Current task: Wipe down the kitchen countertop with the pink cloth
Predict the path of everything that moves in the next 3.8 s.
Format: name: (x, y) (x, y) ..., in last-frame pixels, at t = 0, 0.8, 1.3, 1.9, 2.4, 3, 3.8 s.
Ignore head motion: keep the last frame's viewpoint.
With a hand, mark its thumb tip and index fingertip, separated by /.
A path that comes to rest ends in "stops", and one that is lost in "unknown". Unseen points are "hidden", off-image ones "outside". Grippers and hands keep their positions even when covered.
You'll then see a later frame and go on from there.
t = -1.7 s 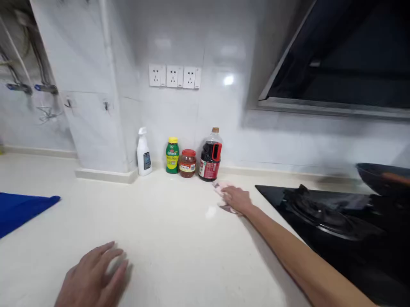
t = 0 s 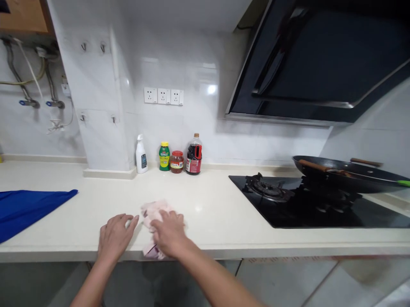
pink cloth: (157, 223) (269, 234) (172, 238) (199, 188) (148, 185) (137, 226) (145, 196)
left hand: (136, 218)/(134, 220) (137, 220)/(134, 221) (135, 223)/(133, 223) (137, 225)/(136, 222) (133, 223)/(134, 218) (126, 224)/(122, 211) (130, 221)/(128, 215)
right hand: (155, 234)/(153, 227) (277, 242)/(271, 233) (181, 249)/(169, 240) (201, 186)/(201, 184) (150, 186)/(148, 184) (148, 235)/(133, 234) (149, 200)/(143, 198)

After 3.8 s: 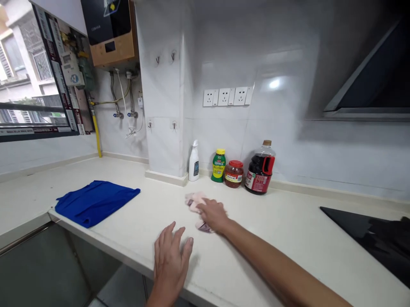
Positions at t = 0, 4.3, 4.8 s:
pink cloth: (199, 208) outside (138, 260)
left hand: (187, 241)/(185, 230) outside (133, 270)/(138, 256)

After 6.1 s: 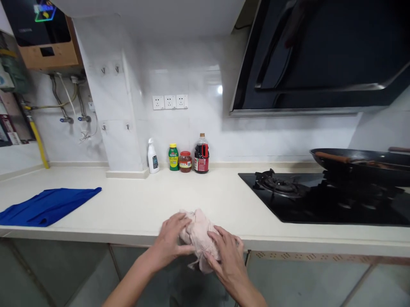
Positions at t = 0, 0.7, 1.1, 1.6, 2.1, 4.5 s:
pink cloth: (201, 238) (241, 234) (318, 229) (257, 223) (174, 222) (246, 257)
left hand: (191, 248)/(189, 221) (161, 226)/(164, 222) (162, 224)/(164, 221) (161, 225)/(163, 222) (159, 227)/(162, 221) (164, 224)/(166, 220)
right hand: (209, 252)/(207, 235) (260, 226)/(258, 227) (321, 227)/(322, 227) (261, 218)/(259, 210) (166, 249)/(165, 229) (244, 253)/(259, 250)

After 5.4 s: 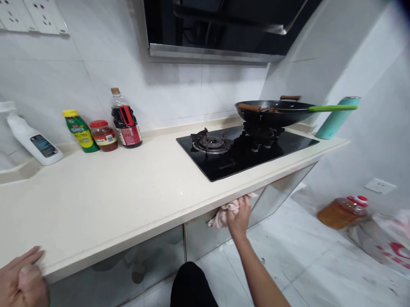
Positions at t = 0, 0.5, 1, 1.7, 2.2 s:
pink cloth: (227, 211) (222, 218) (185, 239) (106, 283) hidden
right hand: (230, 209)/(237, 197) (228, 212)/(233, 208) unknown

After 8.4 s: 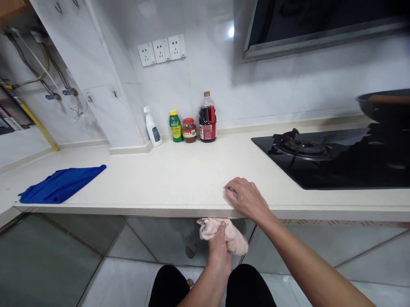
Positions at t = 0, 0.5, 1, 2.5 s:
pink cloth: (224, 234) (211, 239) (198, 245) (258, 229)
right hand: (229, 191)/(227, 191) (229, 190)/(227, 192) (198, 278)/(203, 238) (250, 229)/(258, 225)

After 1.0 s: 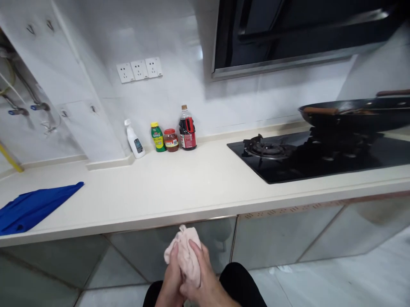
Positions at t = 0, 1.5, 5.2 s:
pink cloth: (185, 252) (238, 227) hidden
left hand: (179, 245)/(186, 244) (184, 198)/(180, 193) unknown
right hand: (186, 285)/(189, 243) (232, 229)/(238, 223) unknown

